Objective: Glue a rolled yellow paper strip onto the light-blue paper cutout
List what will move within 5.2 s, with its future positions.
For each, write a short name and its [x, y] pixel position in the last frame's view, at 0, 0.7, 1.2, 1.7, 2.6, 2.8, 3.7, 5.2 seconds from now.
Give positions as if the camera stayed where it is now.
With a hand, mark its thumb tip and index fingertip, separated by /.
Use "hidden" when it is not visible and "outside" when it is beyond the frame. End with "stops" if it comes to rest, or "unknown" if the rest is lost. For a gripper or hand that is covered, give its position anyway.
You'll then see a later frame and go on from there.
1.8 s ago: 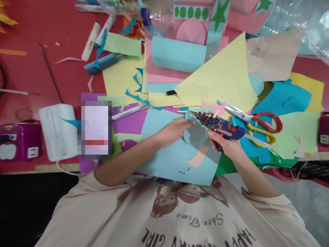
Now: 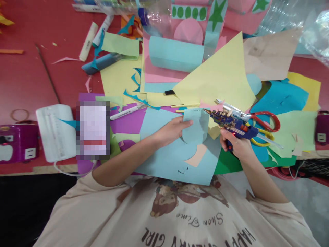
dark blue hot glue gun: [234, 124] [241, 124] [228, 124] [243, 124] [287, 106] [283, 104] stops
light-blue rounded paper cutout: [195, 126] [196, 126] [195, 126] [196, 126] [195, 125] [193, 123] hidden [196, 134]
rolled yellow paper strip: [181, 111] [181, 111] [181, 111] [181, 111] [181, 111] [181, 111] hidden [196, 111]
left hand: [196, 122]/[197, 127] [196, 121]/[199, 126] [196, 122]/[200, 125] [196, 121]/[199, 124] [195, 120]/[197, 126] [190, 115]/[194, 121] unknown
right hand: [218, 130]/[226, 142] [225, 130]/[232, 142] [212, 130]/[220, 143] [228, 129]/[228, 139] [298, 99]/[304, 116] [261, 106]/[259, 109] [227, 102]/[227, 103] [209, 112]/[206, 112]

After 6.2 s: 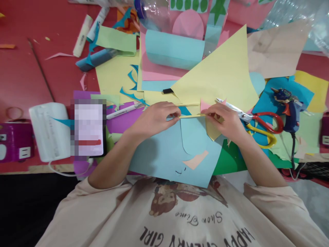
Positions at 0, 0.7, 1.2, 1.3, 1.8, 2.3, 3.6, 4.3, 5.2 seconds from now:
left hand: [178, 117]/[178, 119] [178, 118]/[176, 120] [178, 118]/[177, 121] [178, 118]/[177, 121] [178, 118]/[176, 122] [178, 118]/[176, 122] [183, 120]/[181, 107] [194, 128]/[194, 118] [193, 124]/[195, 118]
right hand: [208, 115]/[204, 116] [208, 117]/[203, 118] [208, 116]/[205, 119] [208, 115]/[205, 119] [208, 116]/[206, 119] [207, 115]/[205, 119] [210, 114]/[207, 116] [198, 123]/[197, 121] [200, 123]/[201, 122]

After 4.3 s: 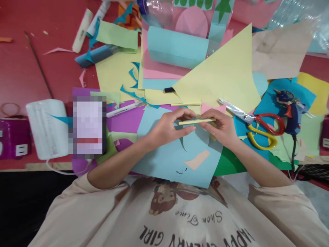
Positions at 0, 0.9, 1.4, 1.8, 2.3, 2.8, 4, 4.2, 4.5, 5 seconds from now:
light-blue rounded paper cutout: [196, 137] [197, 136] [197, 137] [198, 139] [198, 142] [199, 143] [198, 135] stops
left hand: [195, 128]/[196, 118] [194, 124]/[197, 118] [194, 124]/[196, 117] [195, 124]/[198, 117] [195, 125]/[198, 118] [195, 125]/[202, 119] [192, 123]/[194, 105] [195, 125]/[195, 106] [193, 123]/[190, 97] [194, 123]/[197, 117]
right hand: [199, 123]/[199, 122] [201, 123]/[202, 122] [200, 124]/[201, 120] [201, 122]/[204, 125] [201, 124]/[205, 127] [201, 123]/[205, 126] [202, 122]/[203, 121] [199, 124]/[200, 123] [202, 121]/[201, 119] [202, 120]/[202, 120]

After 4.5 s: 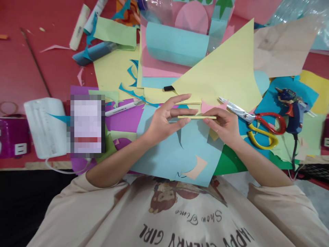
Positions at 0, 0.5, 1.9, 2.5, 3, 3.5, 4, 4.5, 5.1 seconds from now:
light-blue rounded paper cutout: [195, 134] [195, 134] [200, 132] [194, 134] [191, 132] [190, 132] [188, 131] [193, 135] [193, 140]
rolled yellow paper strip: [197, 117] [196, 118] [202, 114] [196, 118] [193, 114] [192, 114] [189, 112] [194, 117] [190, 120]
left hand: [193, 122]/[190, 96] [194, 123]/[197, 116] [174, 92]/[197, 114] [192, 121]/[190, 95] [190, 116]/[185, 90] [189, 115]/[184, 90] [189, 112]/[183, 89] [193, 121]/[188, 95] [177, 100]/[177, 94]
right hand: [202, 120]/[201, 118] [202, 120]/[202, 119] [207, 114]/[208, 117] [202, 121]/[201, 120] [211, 113]/[201, 111] [222, 98]/[199, 111] [229, 98]/[208, 121] [203, 119]/[201, 118] [202, 120]/[199, 118]

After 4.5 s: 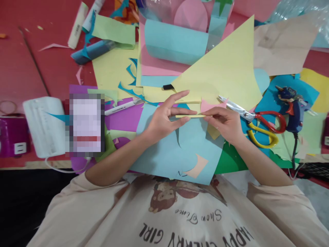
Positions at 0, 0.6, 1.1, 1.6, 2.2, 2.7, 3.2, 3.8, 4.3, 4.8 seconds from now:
light-blue rounded paper cutout: [192, 133] [193, 139] [191, 141] stops
light-blue rounded paper cutout: [262, 78] [262, 78] [262, 78] [262, 78] [261, 78] [264, 76] [259, 88] [188, 116] [177, 105] [176, 107]
left hand: [192, 119]/[188, 94] [176, 98]/[176, 92] [178, 100]/[174, 105] [173, 95]/[174, 107] [167, 87]/[186, 101] [168, 88]/[188, 97] [177, 98]/[193, 101] [184, 104]/[182, 110] [168, 93]/[171, 97] [168, 95]/[170, 102]
right hand: [203, 117]/[201, 117] [202, 119]/[199, 117] [255, 92]/[241, 94] [291, 82]/[286, 79] [257, 82]/[261, 67] [267, 69]/[267, 65] [266, 101]/[270, 91] [197, 143]/[188, 134] [218, 125]/[204, 120] [205, 117]/[198, 118]

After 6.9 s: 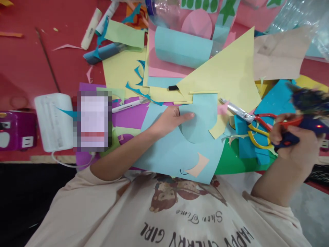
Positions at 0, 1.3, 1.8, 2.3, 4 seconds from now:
dark blue hot glue gun: [307, 118] [215, 122] [215, 122] [216, 122] [227, 120]
left hand: [196, 116]/[191, 120] [189, 112]/[181, 120] stops
right hand: [285, 128]/[286, 124] [202, 131]/[205, 137] [202, 130]/[206, 137] [203, 130]/[207, 137] [212, 129]/[214, 133]

